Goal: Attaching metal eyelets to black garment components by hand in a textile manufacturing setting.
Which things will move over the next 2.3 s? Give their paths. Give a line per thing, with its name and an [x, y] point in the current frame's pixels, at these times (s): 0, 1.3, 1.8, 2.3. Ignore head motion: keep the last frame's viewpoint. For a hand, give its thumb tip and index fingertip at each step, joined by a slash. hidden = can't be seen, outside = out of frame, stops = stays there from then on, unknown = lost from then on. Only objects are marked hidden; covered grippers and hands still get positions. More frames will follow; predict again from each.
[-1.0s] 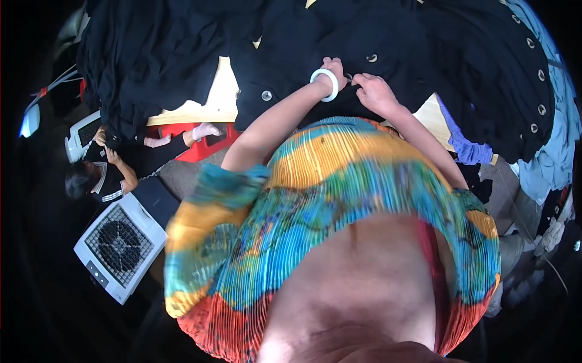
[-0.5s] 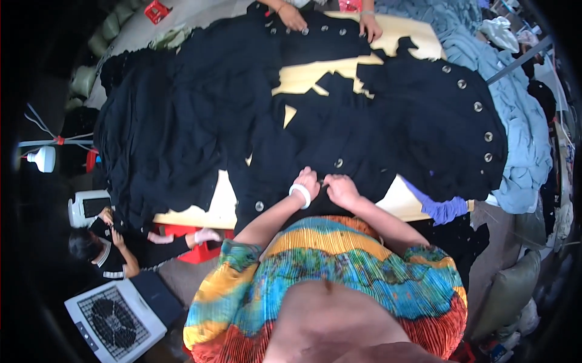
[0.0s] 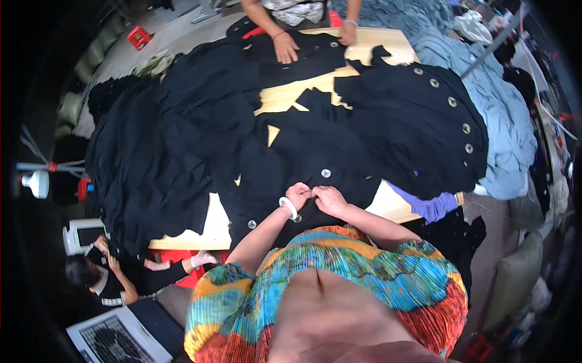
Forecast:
black garment with metal eyelets: [305, 165] [286, 177] [289, 174] [303, 168]
left hand: [312, 193]/[309, 191] [310, 195]/[313, 188] [299, 201]/[303, 190] [326, 189]/[319, 183]
right hand: [319, 199]/[316, 194] [322, 193]/[322, 189] [326, 195]/[327, 190] [334, 197]/[331, 194]

